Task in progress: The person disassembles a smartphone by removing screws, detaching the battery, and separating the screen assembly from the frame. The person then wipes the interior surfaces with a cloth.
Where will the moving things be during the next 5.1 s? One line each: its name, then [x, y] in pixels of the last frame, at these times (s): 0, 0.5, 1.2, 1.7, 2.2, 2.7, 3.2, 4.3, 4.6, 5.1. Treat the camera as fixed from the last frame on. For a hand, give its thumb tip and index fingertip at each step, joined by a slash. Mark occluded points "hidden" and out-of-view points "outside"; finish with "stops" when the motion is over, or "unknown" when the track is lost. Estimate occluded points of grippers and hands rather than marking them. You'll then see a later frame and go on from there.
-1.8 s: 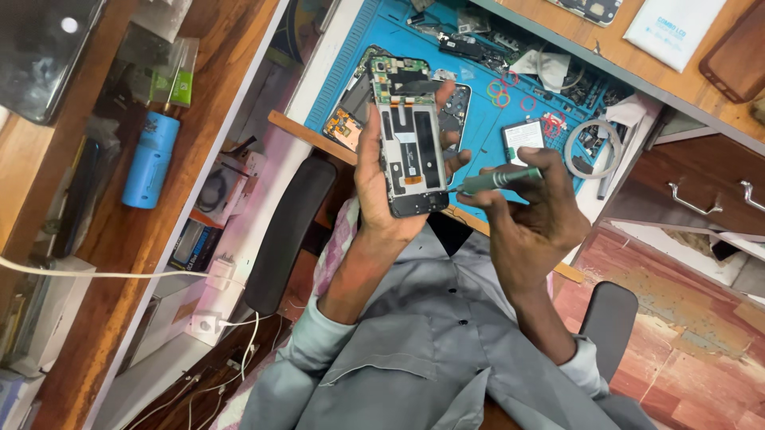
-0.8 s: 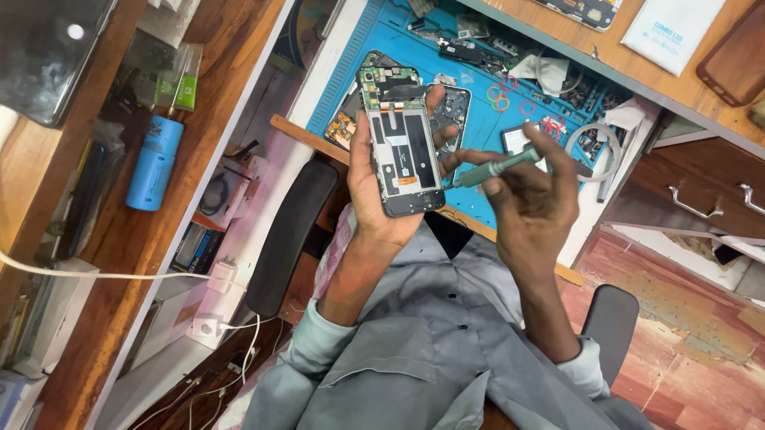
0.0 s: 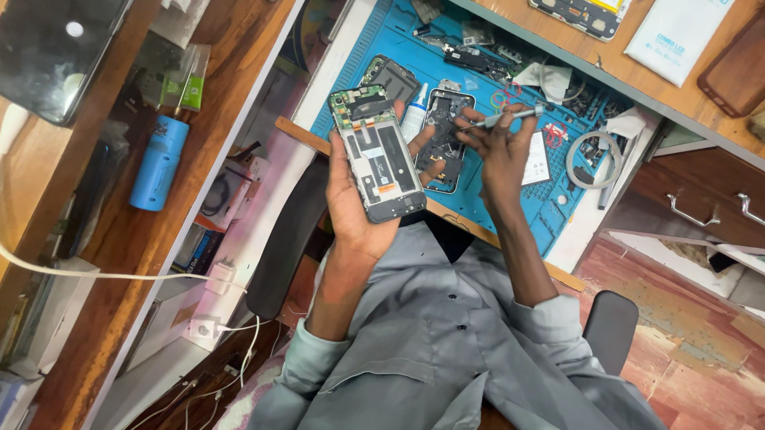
smartphone frame with green circuit board: [378, 153] [395, 137] [402, 139] [404, 138] [400, 141] [382, 146] [398, 152] stops
green precision screwdriver: [507, 117] [518, 169] [501, 184] [491, 196] [495, 180] [500, 110] [531, 114] [478, 169] [486, 169] [475, 184]
small black speaker module: [397, 208] [416, 203] [422, 209] [427, 203] [423, 203] [408, 206] [419, 210] stops
left hand: [331, 133]/[378, 99] [354, 128]/[402, 95] [360, 127]/[416, 98] [364, 125]/[411, 98] [360, 124]/[409, 102] [342, 135]/[386, 105] [361, 139]/[406, 116] [354, 135]/[415, 107] [359, 133]/[418, 110] [362, 137]/[410, 109]
right hand: [508, 114]/[504, 111] [509, 173]/[562, 129] [482, 195]/[541, 145] [498, 201]/[512, 163] [487, 190]/[534, 131] [506, 101]/[499, 97] [534, 108]/[533, 102] [472, 175]/[516, 117] [480, 173]/[524, 123] [462, 191]/[482, 149]

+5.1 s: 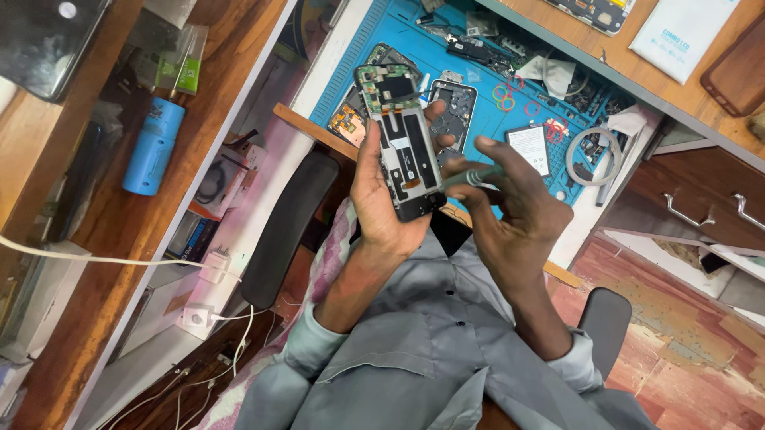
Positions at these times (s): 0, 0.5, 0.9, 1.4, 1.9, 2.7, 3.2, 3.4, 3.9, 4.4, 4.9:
smartphone frame with green circuit board: [400, 142] [399, 142] [407, 133] [402, 132] [386, 135] [411, 133] [403, 131] [407, 131] [391, 130] [385, 136] [400, 150]
green precision screwdriver: [478, 177] [481, 177] [497, 167] [505, 113] [531, 111] [471, 199] [478, 200] [480, 194] [526, 123] [500, 102] [469, 174]
small black speaker module: [421, 207] [420, 202] [427, 199] [424, 200] [411, 196] [425, 202] [424, 197] [427, 198] [420, 197] [419, 210] [438, 204]
left hand: [363, 127]/[413, 99] [362, 127]/[409, 104] [367, 118]/[419, 91] [358, 117]/[420, 78] [347, 122]/[399, 83] [373, 120]/[432, 94] [362, 119]/[417, 86] [366, 116]/[421, 91] [349, 122]/[407, 82] [338, 146]/[412, 91] [405, 208]/[376, 140]
right hand: [464, 184]/[486, 141] [508, 165]/[509, 127] [487, 171]/[529, 122] [510, 106]/[499, 103] [527, 107]/[532, 93] [464, 202]/[484, 172] [512, 180]/[505, 153] [486, 191]/[508, 155] [536, 124]/[534, 91] [500, 98]/[497, 95] [461, 192]/[454, 198]

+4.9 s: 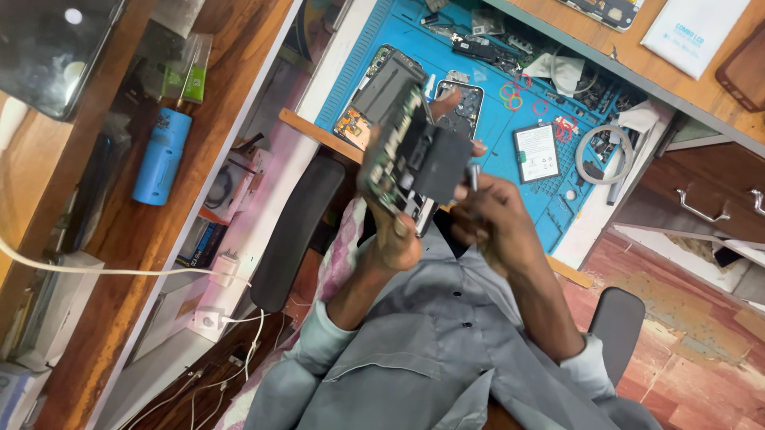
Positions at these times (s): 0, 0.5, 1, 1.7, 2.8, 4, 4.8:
smartphone frame with green circuit board: [404, 155] [410, 162] [540, 122] [550, 157] [547, 162] [544, 171] [530, 189]
green precision screwdriver: [473, 178] [478, 175] [551, 173] [540, 211] [537, 231] [547, 236] [524, 243]
small black speaker module: [443, 209] [460, 203] [475, 197] [457, 167] [453, 168] [451, 172] [444, 170]
left hand: [409, 213]/[379, 145] [383, 211]/[434, 118] [458, 175]/[429, 109] [479, 193]/[466, 124] [467, 198]/[472, 116] [463, 203]/[471, 130] [458, 200]/[463, 130]
right hand: [465, 196]/[459, 201] [482, 189]/[459, 199] [507, 164]/[501, 166] [502, 176]/[506, 174] [518, 198]/[485, 199] [511, 204]/[494, 207] [488, 210]/[488, 204]

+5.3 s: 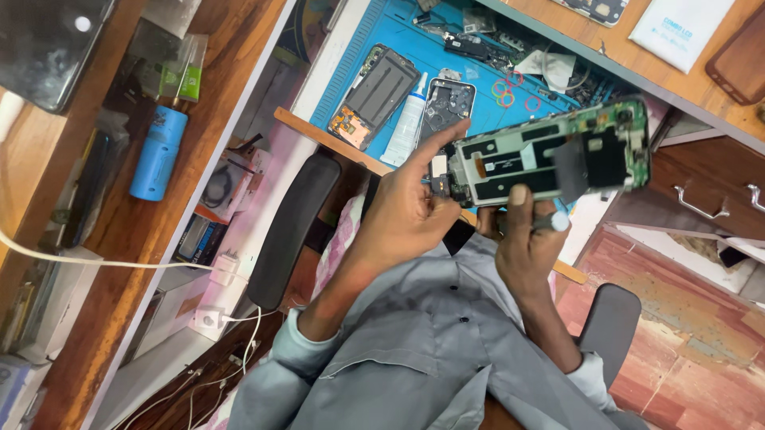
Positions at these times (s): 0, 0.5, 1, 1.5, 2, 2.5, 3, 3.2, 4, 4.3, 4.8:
smartphone frame with green circuit board: [547, 153] [552, 144] [594, 141] [610, 144] [597, 146] [562, 153] [547, 151] [531, 157] [458, 165] [427, 171] [435, 184]
green precision screwdriver: [547, 221] [555, 209] [594, 209] [623, 202] [615, 199] [591, 204] [587, 197] [577, 192] [502, 205] [503, 194] hidden
small black speaker module: [440, 177] [449, 174] [465, 162] hidden hidden hidden hidden hidden hidden hidden hidden
black phone screen panel: hidden hidden hidden hidden hidden hidden hidden hidden hidden [427, 172] [435, 187]
left hand: [451, 198]/[460, 123] [462, 206]/[464, 117] [477, 191]/[474, 113] [441, 122]/[450, 96] [433, 147]/[437, 136] [509, 204]/[507, 186] [492, 222]/[507, 209] [493, 222]/[505, 209] [483, 145]/[476, 101] [382, 121]/[429, 100] [369, 124]/[445, 110]
right hand: [519, 187]/[494, 199] [550, 173]/[522, 185] [596, 176]/[566, 180] [612, 171]/[583, 187] [601, 172]/[575, 191] [567, 183]/[541, 207] [553, 176]/[532, 206] [547, 174]/[528, 203] [479, 220]/[485, 194] [506, 201]/[502, 183] [504, 188]/[500, 176]

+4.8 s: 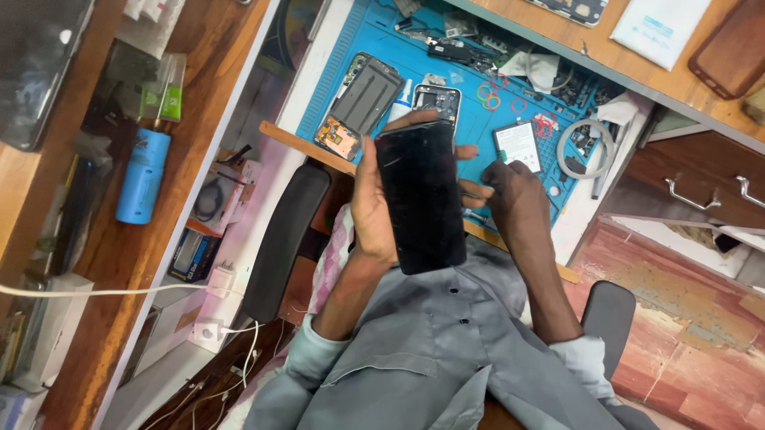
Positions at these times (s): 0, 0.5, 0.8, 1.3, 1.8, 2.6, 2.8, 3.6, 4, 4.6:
smartphone frame with green circuit board: [422, 195] [428, 216] [437, 221] [443, 226] [443, 227] [447, 213] [446, 213] [410, 164] [412, 167] [496, 182]
black phone screen panel: [422, 197] [428, 219] [439, 224] [444, 230] [445, 232] [454, 236] [451, 230] [425, 169] [476, 192] [562, 156]
small dark pry pick: hidden hidden [533, 168] [514, 177] [512, 186] [526, 187] [524, 172] hidden hidden hidden
left hand: [353, 138]/[428, 120] [352, 167]/[460, 147] [359, 174]/[472, 155] [361, 172]/[489, 164] [366, 206]/[483, 175] [379, 204]/[492, 168] [379, 187]/[477, 157] [429, 169]/[419, 111] [403, 208]/[418, 107] [473, 201]/[466, 133]
right hand: [493, 190]/[489, 179] [480, 180]/[480, 170] [546, 171]/[558, 153] [522, 181]/[538, 173] [518, 186]/[538, 186] [533, 192]/[538, 183] [540, 173]/[542, 168] [425, 235]/[444, 155] [432, 244]/[467, 155] [509, 245]/[487, 177]

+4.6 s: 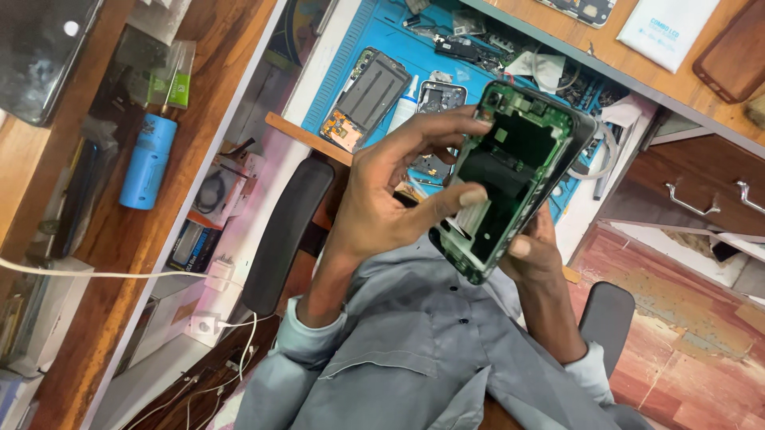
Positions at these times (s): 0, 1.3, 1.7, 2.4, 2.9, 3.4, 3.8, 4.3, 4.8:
smartphone frame with green circuit board: [504, 179] [481, 159] [478, 166] [436, 206] [430, 213] [451, 191] [441, 194] [437, 198] [440, 206]
black phone screen panel: [571, 155] [534, 157] [533, 163] [492, 183] [493, 188] [471, 179] [458, 190] [460, 188] [469, 197]
left hand: [482, 195]/[478, 126] [473, 213]/[453, 135] [421, 159]/[441, 125] [451, 255]/[407, 85] [450, 235]/[408, 131] [473, 207]/[450, 87] [460, 209]/[446, 81] [452, 212]/[441, 75] [456, 230]/[453, 76]
right hand: [514, 244]/[494, 175] [541, 199]/[482, 172] [541, 206]/[473, 166] [506, 252]/[487, 191] [492, 259]/[474, 187] [470, 232]/[471, 168] [456, 237]/[457, 171] [459, 239]/[457, 168] [464, 248]/[456, 182]

